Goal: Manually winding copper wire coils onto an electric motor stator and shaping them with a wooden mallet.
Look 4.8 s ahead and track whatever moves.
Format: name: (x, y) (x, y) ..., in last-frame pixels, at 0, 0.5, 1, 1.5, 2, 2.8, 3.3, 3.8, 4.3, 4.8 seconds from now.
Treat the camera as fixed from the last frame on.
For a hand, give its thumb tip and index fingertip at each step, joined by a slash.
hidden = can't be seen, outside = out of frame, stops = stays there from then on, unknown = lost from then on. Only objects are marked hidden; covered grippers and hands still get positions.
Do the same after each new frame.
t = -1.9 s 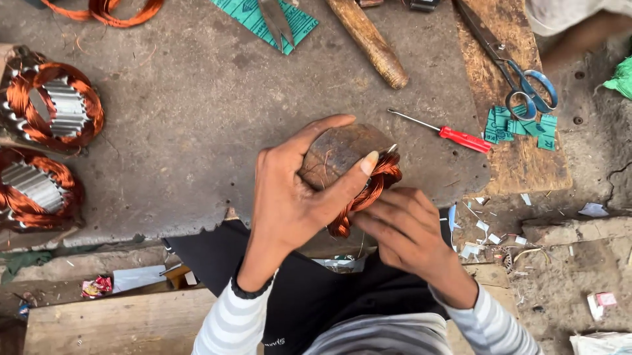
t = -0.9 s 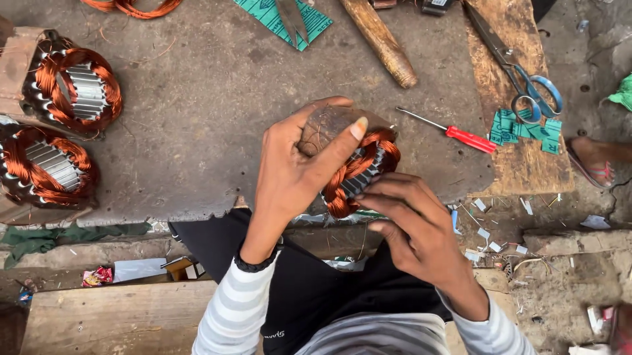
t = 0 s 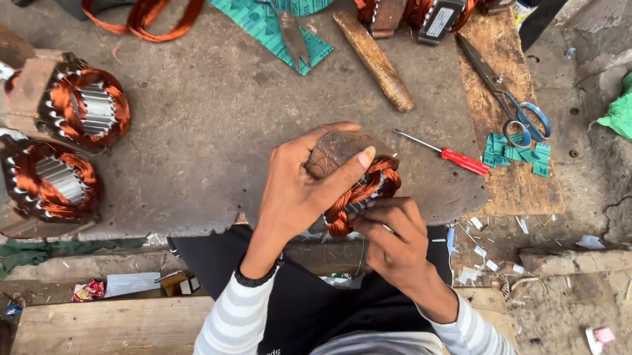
copper-wound motor stator: (352, 180) (353, 182) (347, 181) (342, 185) (348, 182) (371, 184) (369, 170) (372, 168) (367, 169) (376, 174)
left hand: (365, 157)/(356, 131) (375, 159)/(362, 130) (365, 157)/(355, 131) (348, 159)/(347, 138) (363, 165)/(347, 135) (352, 239)/(314, 185) (386, 242)/(350, 197) (384, 234)/(348, 196) (385, 226)/(343, 203) (408, 172)/(414, 119)
right hand: (364, 223)/(353, 218) (361, 226)/(351, 219) (370, 233)/(367, 222) (342, 226)/(341, 227) (415, 198)/(402, 148) (379, 231)/(384, 176) (379, 233)/(394, 188) (380, 226)/(385, 175) (382, 218)/(392, 192) (401, 219)/(391, 150)

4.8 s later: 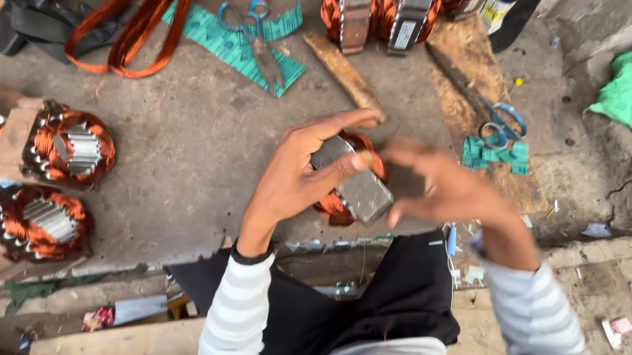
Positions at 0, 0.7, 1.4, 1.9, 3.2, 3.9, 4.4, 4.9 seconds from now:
copper-wound motor stator: (351, 179) (307, 176) (328, 182) (336, 182) (350, 154) (330, 194) (327, 200) (323, 205)
wooden mallet stick: (345, 77) (353, 76) (396, 247) (389, 276) (404, 246) (526, 349) (340, 309) (339, 311)
left hand: (379, 175)/(383, 124) (270, 184)/(246, 135) (371, 195)/(316, 124) (374, 188)/(321, 131) (389, 148)/(316, 99) (369, 200)/(291, 112) (365, 207)/(313, 142) (357, 210)/(320, 145)
right hand: (388, 220)/(371, 154) (368, 107)/(368, 92) (405, 284)/(413, 243) (392, 312)/(399, 275) (399, 291)/(412, 253) (445, 332)/(455, 299) (351, 249)/(343, 237) (344, 279)/(339, 254)

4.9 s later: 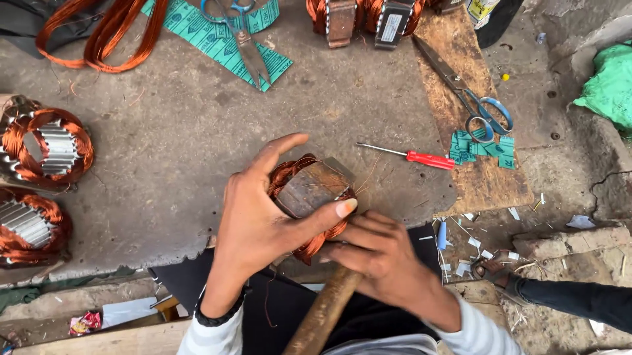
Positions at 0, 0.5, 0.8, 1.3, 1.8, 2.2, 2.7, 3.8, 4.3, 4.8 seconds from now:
wooden mallet stick: (326, 310) (325, 310) (330, 309) (573, 160) (488, 136) (439, 148) (440, 189) (435, 329) (392, 272) (396, 250)
left hand: (344, 206)/(305, 140) (343, 221)/(311, 146) (343, 222)/(311, 146) (342, 215)/(308, 142) (343, 209)/(305, 136) (346, 209)/(308, 139) (343, 207)/(307, 138) (354, 195)/(297, 129) (359, 197)/(304, 130) (354, 194)/(308, 131)
right hand: (333, 276)/(327, 251) (339, 257)/(334, 255) (342, 257)/(337, 255) (523, 214)/(491, 204) (429, 223)/(394, 210) (400, 192)/(385, 177) (403, 231)/(389, 215) (372, 305)/(382, 267) (372, 315)/(390, 277) (392, 300)/(406, 261)

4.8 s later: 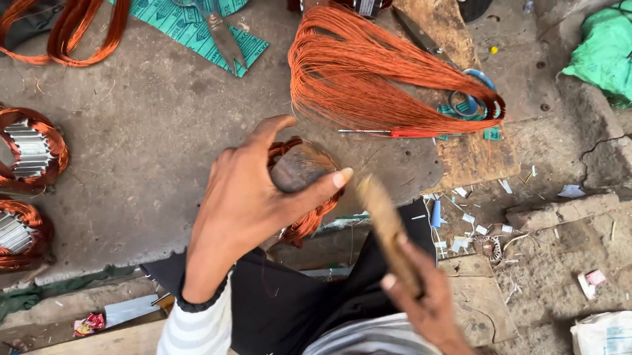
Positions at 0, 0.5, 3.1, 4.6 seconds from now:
copper-wound motor stator: (303, 181) (319, 201) (314, 216) (314, 216)
wooden mallet stick: (389, 235) (383, 141) hidden (175, 106)
large hank of copper wire: (385, 77) (385, 77) hidden (169, 48)
left hand: (341, 180)/(290, 113) (374, 208)/(323, 158) unknown
right hand: (385, 284)/(399, 245) (458, 165)/(441, 128) unknown

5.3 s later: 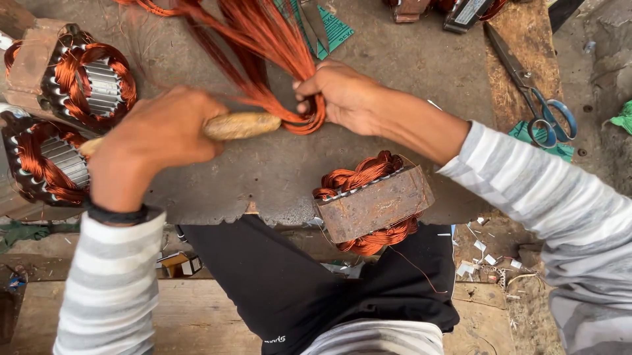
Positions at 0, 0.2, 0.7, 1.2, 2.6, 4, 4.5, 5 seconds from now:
copper-wound motor stator: (373, 204) (373, 204) (373, 204) (373, 204) (409, 180) (408, 163) (413, 182) (391, 164)
wooden mallet stick: (188, 134) (183, 149) (386, 290) (454, 252) outside (395, 255) (394, 298) (382, 264)
large hank of copper wire: (262, 54) (248, 57) (263, 70) stops
left hand: (209, 150)/(219, 131) (207, 173)/(201, 160) (348, 308)/(361, 260) (346, 280)/(320, 127) (473, 187)/(405, 107) (455, 218)/(403, 103) (484, 202)/(431, 92) (446, 151)/(400, 97)
right hand: (292, 84)/(297, 82) (278, 95)/(283, 93) (394, 326)/(361, 286) (471, 285)/(418, 281) (412, 313)/(425, 280) (444, 248)/(423, 204) (419, 247)/(418, 228) (405, 223)/(412, 209)

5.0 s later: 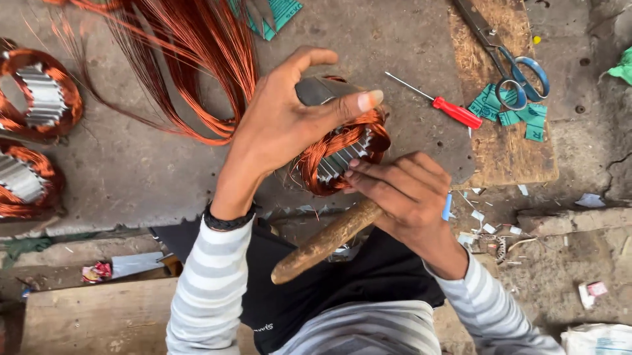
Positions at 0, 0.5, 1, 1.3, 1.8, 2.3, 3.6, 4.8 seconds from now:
copper-wound motor stator: (338, 133) (357, 134) (361, 139) (359, 140) (374, 136) (379, 132) (382, 170) (367, 150)
wooden mallet stick: (334, 237) (526, 315) (500, 335) (417, 245) (403, 225) (456, 239) (477, 205) (406, 232)
left hand: (370, 111)/(332, 60) (412, 148)/(335, 60) (414, 154)/(325, 58) (415, 152)/(323, 56) (441, 122)/(341, 27) (401, 180)/(319, 80) (425, 235)/(323, 184) (395, 153)/(341, 50)
right hand: (356, 192)/(357, 177) (427, 295)/(452, 246) (397, 286)/(407, 258) (389, 270)/(408, 245) (386, 273)/(405, 235) (415, 270)/(444, 234) (387, 242)/(436, 208) (396, 272)/(415, 229)

